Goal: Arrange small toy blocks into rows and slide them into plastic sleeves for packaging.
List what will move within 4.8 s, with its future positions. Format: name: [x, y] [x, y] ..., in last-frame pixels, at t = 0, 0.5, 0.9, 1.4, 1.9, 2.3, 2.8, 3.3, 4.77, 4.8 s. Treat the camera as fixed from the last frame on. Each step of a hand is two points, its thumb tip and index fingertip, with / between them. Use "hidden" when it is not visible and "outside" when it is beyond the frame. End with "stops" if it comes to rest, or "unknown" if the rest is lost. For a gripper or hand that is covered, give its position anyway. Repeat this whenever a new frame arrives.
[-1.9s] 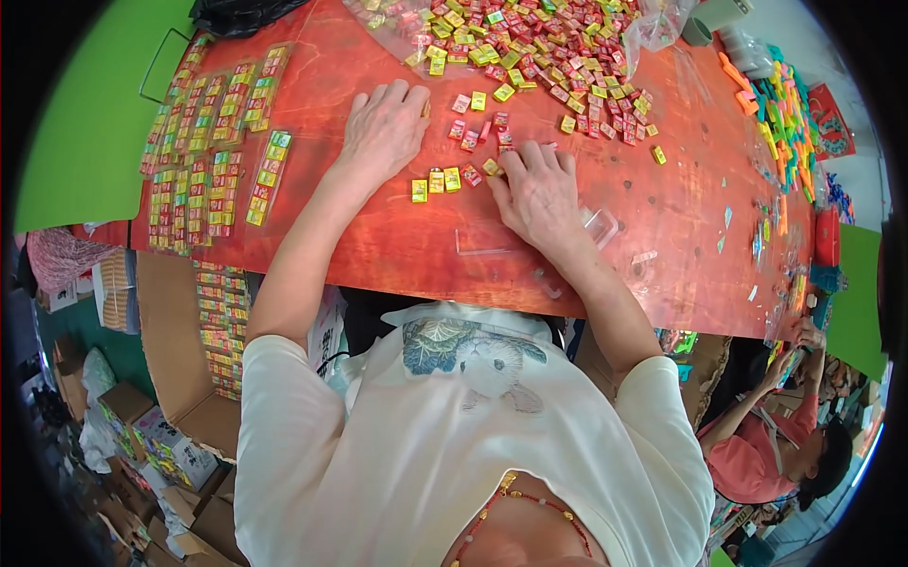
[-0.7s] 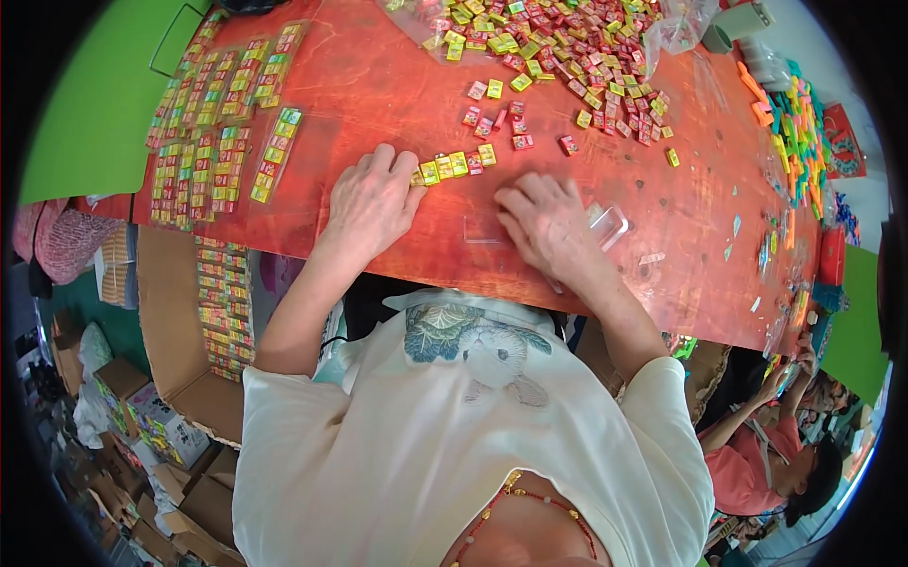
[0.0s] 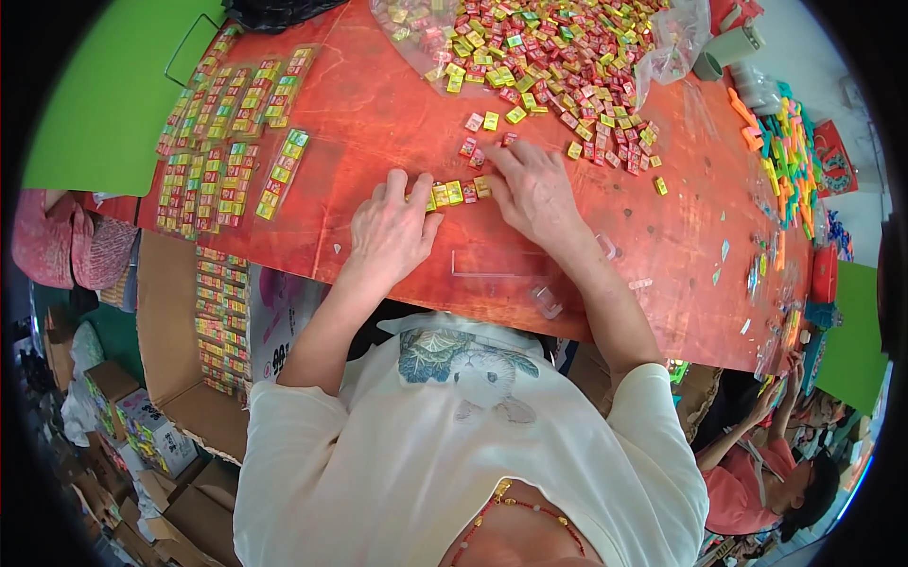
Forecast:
row of yellow and red toy blocks: [454, 193] [451, 192] [457, 191] [462, 194] [508, 262] [506, 262] [505, 261] [410, 215] [270, 171] [274, 168]
clear plastic sleeve: [502, 264] [502, 264] [502, 264] [502, 264] [510, 266] [507, 265] [505, 263] [408, 215] [270, 171] [274, 168]
left hand: [433, 216]/[424, 179] [435, 216]/[426, 180] [434, 215]/[428, 179] [438, 211]/[437, 189] [478, 277]/[493, 247] [489, 288]/[495, 224] [479, 273]/[482, 208] [404, 239]/[403, 203] [287, 186]/[271, 149] [288, 183]/[270, 147]
right hand: [492, 179]/[488, 154] [486, 128]/[493, 118] [499, 194]/[499, 176] [492, 200]/[491, 181] [542, 276]/[542, 249] [538, 278]/[539, 262] [573, 252]/[568, 234] [570, 252]/[564, 239] [566, 233]/[567, 218] [571, 224]/[572, 209]

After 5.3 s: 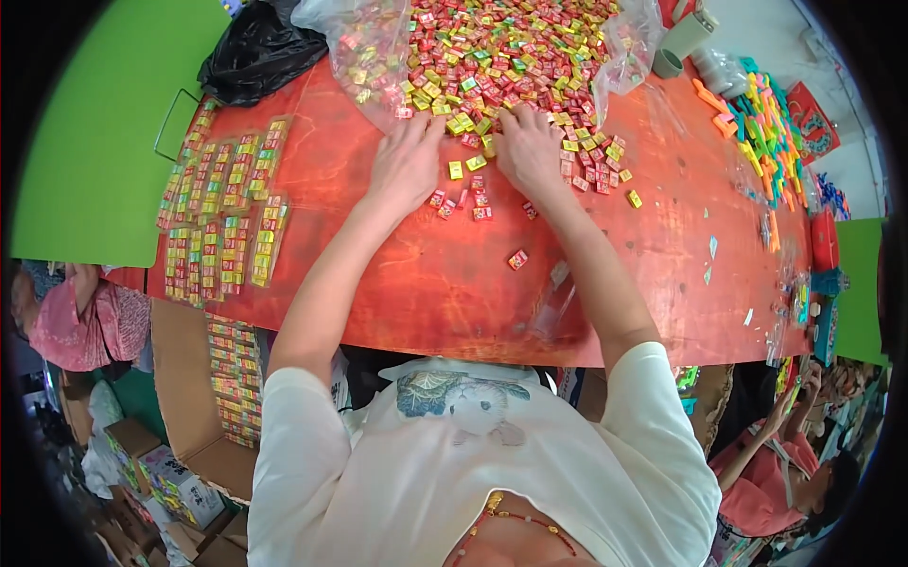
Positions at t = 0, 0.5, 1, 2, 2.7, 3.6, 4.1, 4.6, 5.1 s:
row of yellow and red toy blocks: hidden hidden [437, 239] [431, 256] [426, 258] stops
left hand: [431, 158]/[440, 125] [399, 219]/[409, 185] [428, 257]/[423, 238] [422, 245]/[419, 225] [411, 271]/[411, 248] [395, 271]/[401, 243] [390, 276]/[393, 240] [409, 282]/[410, 242] [421, 283]/[420, 242]
right hand: [499, 141]/[503, 117] [509, 213]/[499, 188] [465, 251]/[465, 227] [454, 241]/[451, 220] [456, 263]/[452, 239] [475, 254]/[461, 241] [462, 268]/[457, 242] [508, 286]/[508, 266] [479, 267]/[464, 253]

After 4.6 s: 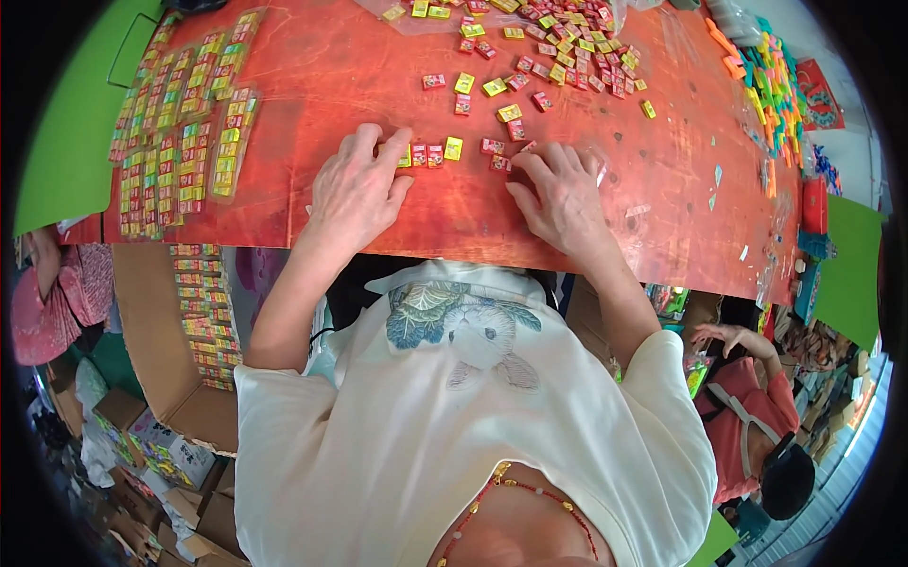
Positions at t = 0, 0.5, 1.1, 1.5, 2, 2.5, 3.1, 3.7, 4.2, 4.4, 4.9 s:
row of yellow and red toy blocks: [421, 156] [424, 157] [431, 158] [430, 159] [425, 158] [424, 160] [443, 168] [469, 212] [440, 173] [439, 170] [432, 169]
clear plastic sleeve: [586, 181] [586, 181] [586, 181] [586, 181] [547, 215] [460, 214] [453, 214] [471, 222] [442, 171] [440, 167] [433, 165]
left hand: [401, 179]/[404, 132] [416, 180]/[415, 133] [420, 174]/[424, 135] [417, 176]/[422, 140] [397, 175]/[400, 121] [404, 182]/[407, 135] [425, 183]/[426, 164] [464, 246]/[478, 184] [440, 213]/[431, 148] [446, 208]/[443, 145] [436, 195]/[444, 158]
right hand: [516, 185]/[517, 162] [484, 163]/[468, 145] [464, 177]/[461, 146] [473, 177]/[465, 139] [561, 203]/[554, 184] [473, 201]/[475, 182] [471, 180]/[467, 160] [512, 232]/[509, 206] [490, 174]/[476, 152] [505, 135]/[512, 106] [511, 143]/[509, 117]

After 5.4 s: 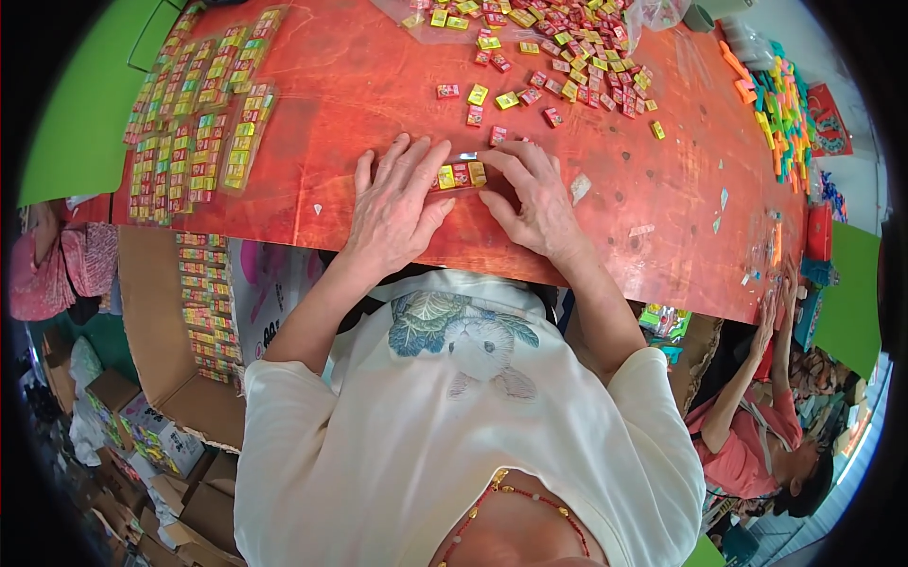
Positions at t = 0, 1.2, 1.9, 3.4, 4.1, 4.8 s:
row of yellow and red toy blocks: [440, 179] [198, 150] [203, 157] stops
clear plastic sleeve: [440, 176] [199, 150] [203, 157] stops
left hand: [444, 201]/[443, 148] [219, 158]/[201, 133] [322, 136]/[314, 96] [478, 154]/[465, 146] outside outside
right hand: [489, 193]/[481, 163] [500, 178]/[489, 152] [507, 167]/[504, 140] [561, 124]/[574, 101] outside outside

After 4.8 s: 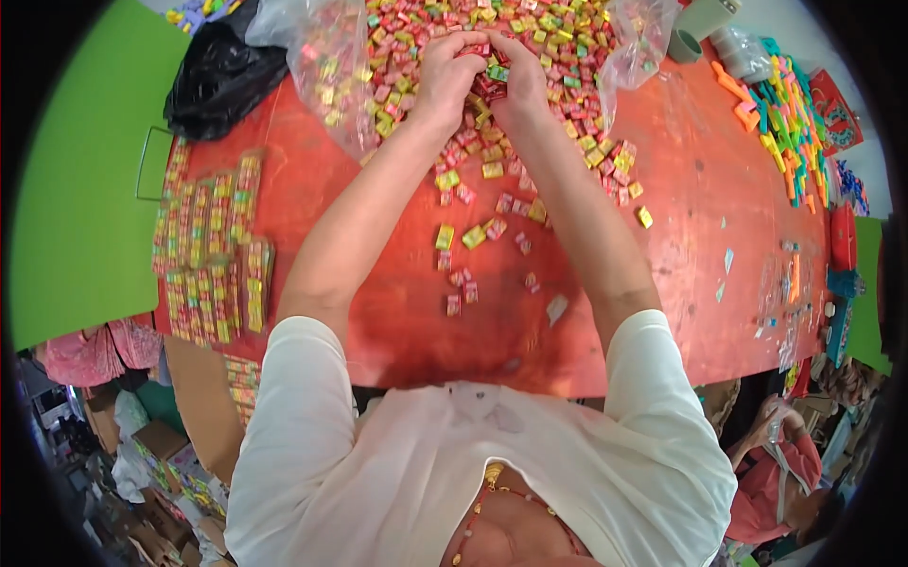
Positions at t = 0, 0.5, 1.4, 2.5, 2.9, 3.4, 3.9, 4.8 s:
handful of mixed toy blocks: [488, 74] [449, 228] [465, 253] hidden hidden hidden hidden hidden
row of alternating red and yellow blocks: hidden hidden hidden [382, 302] [390, 310] [378, 322] [377, 322] [404, 315]
left hand: [478, 64]/[483, 44] [434, 236]/[445, 207] [413, 332]/[418, 301] [374, 312]/[368, 293] [374, 309]/[385, 281] [386, 331]/[366, 303] [357, 329]/[370, 304] [412, 324]/[395, 304]
right hand: [494, 36]/[484, 34] [443, 234]/[442, 193] [483, 313]/[484, 271] [397, 288]/[397, 276] [409, 309]/[405, 298] [457, 329]/[443, 315] [388, 337]/[390, 316] [428, 319]/[424, 301]

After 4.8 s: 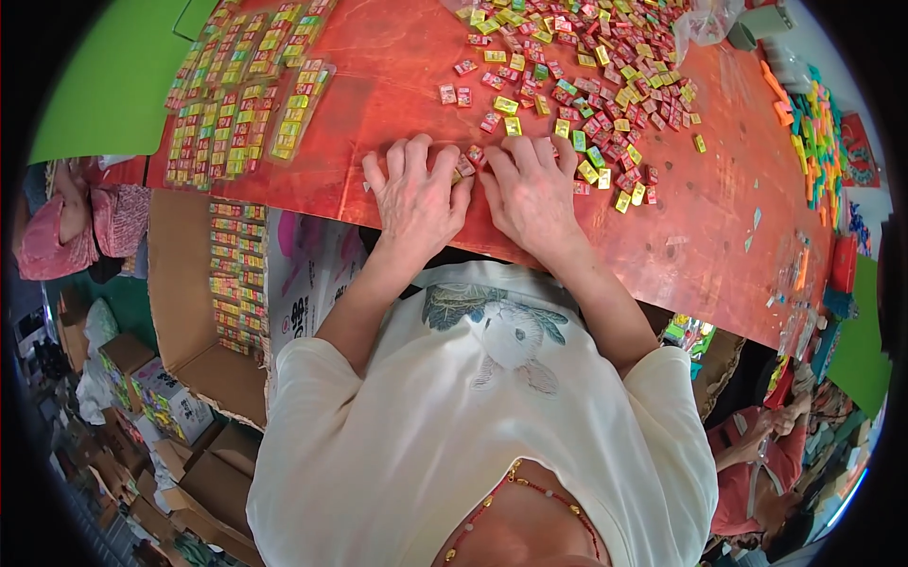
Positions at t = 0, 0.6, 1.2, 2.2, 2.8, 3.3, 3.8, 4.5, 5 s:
row of alternating red and yellow blocks: [464, 166] [472, 161] [479, 160] [480, 160] [477, 156] [489, 161] [479, 162] stops
left hand: [467, 181]/[456, 152] [473, 172]/[465, 144] [475, 175]/[467, 144] [474, 176]/[469, 148] [483, 179]/[490, 144] [481, 178]/[488, 147] [446, 185]/[437, 134] [435, 198]/[425, 146] [426, 194]/[406, 145]
right hand: [490, 175]/[492, 152] [497, 163]/[500, 143] [496, 169]/[489, 139] [510, 171]/[508, 149] [543, 206]/[549, 184] [523, 172]/[514, 146] [530, 159]/[540, 152] [698, 197]/[719, 187] [706, 79]/[733, 74]

